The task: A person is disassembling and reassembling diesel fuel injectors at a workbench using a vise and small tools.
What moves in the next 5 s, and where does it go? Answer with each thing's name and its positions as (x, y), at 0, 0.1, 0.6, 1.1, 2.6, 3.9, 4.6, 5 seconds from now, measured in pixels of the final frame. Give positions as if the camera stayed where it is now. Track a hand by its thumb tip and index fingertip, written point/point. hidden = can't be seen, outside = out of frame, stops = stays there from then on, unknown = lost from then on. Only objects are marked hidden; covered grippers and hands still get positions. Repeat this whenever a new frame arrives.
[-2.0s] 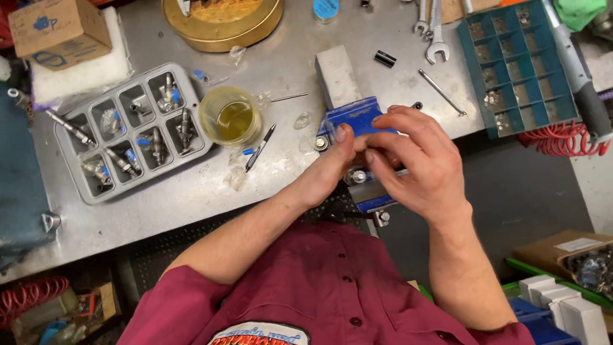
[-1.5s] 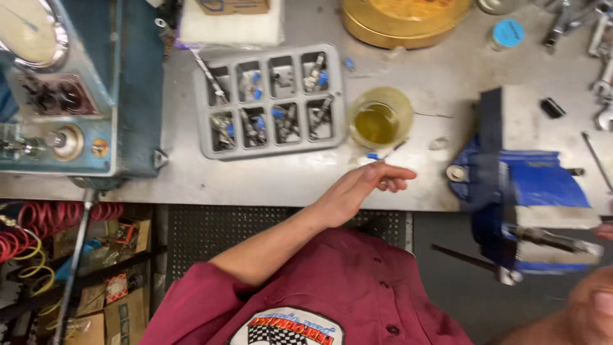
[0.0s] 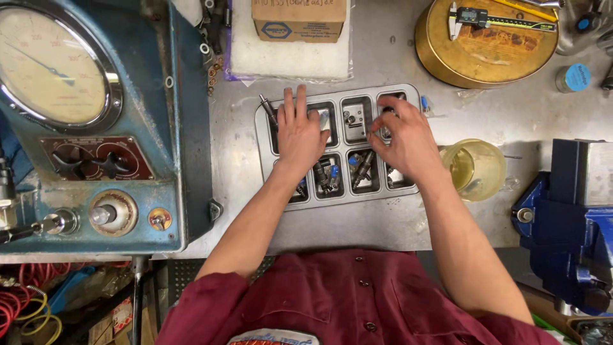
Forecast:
small clear plastic bag with blue-capped part: (323, 121) (323, 126) (275, 125) (240, 148) (306, 127) (333, 133) stops
left hand: (324, 133)/(315, 117) (321, 130)/(314, 116) (274, 132)/(264, 118) (241, 158)/(234, 136) (301, 134)/(308, 111) (504, 220)/(510, 208) outside outside
right hand: (372, 138)/(377, 132) (377, 144)/(382, 137) (375, 113)/(379, 106) (336, 112)/(337, 108) (349, 126)/(342, 123) outside outside outside

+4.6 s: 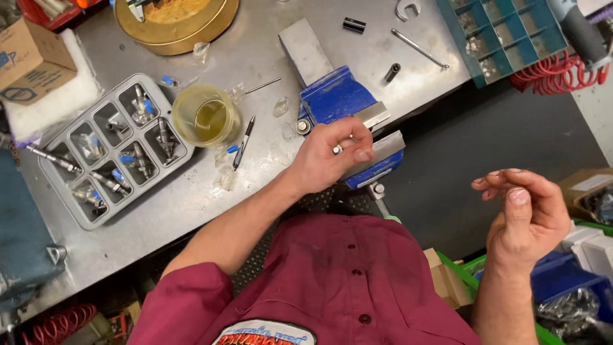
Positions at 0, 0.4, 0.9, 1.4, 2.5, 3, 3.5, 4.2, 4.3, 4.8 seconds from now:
long dark metal socket: (392, 73) (392, 73) (392, 73) (393, 72) (343, 145) (340, 147) (338, 150) (356, 138) stops
green cloth: hidden hidden hidden hidden outside outside outside outside outside (499, 63)
left hand: (372, 148)/(366, 149) (322, 150)/(365, 125) (269, 158)/(328, 108) (208, 196)/(236, 174) (330, 173)/(324, 98) (362, 123)/(340, 161) (370, 144)/(361, 155) outside/(559, 121) outside outside
right hand: (516, 189)/(511, 177) (479, 170)/(474, 157) (452, 156)/(447, 143) (393, 78)/(394, 56) (381, 175)/(361, 114) (462, 124)/(445, 108) (455, 107)/(439, 94) outside outside (550, 48)/(536, 33)

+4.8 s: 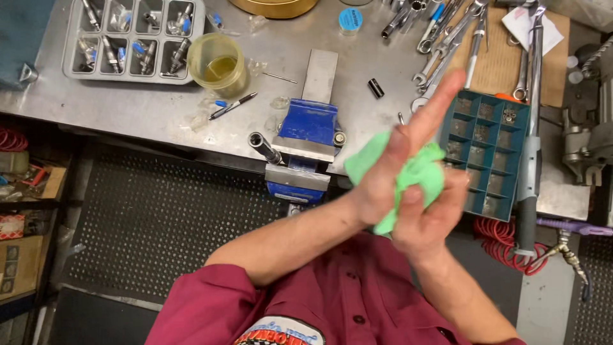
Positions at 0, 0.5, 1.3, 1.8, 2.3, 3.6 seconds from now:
long dark metal socket: (261, 145) (261, 145) (248, 148) (259, 141) (265, 141) (267, 142)
green cloth: (402, 174) (410, 145) (399, 120) (399, 120) (399, 120) (470, 113)
left hand: (410, 142)/(463, 89) (396, 111)/(443, 68) (196, 201)/(224, 198) (191, 176)/(220, 175) (194, 173)/(218, 172) (226, 166)/(220, 130)
right hand: (423, 182)/(435, 172) (428, 138)/(435, 132) (232, 181)/(252, 172) (229, 123)/(252, 161) (243, 119)/(258, 159) (544, 112)/(526, 111)

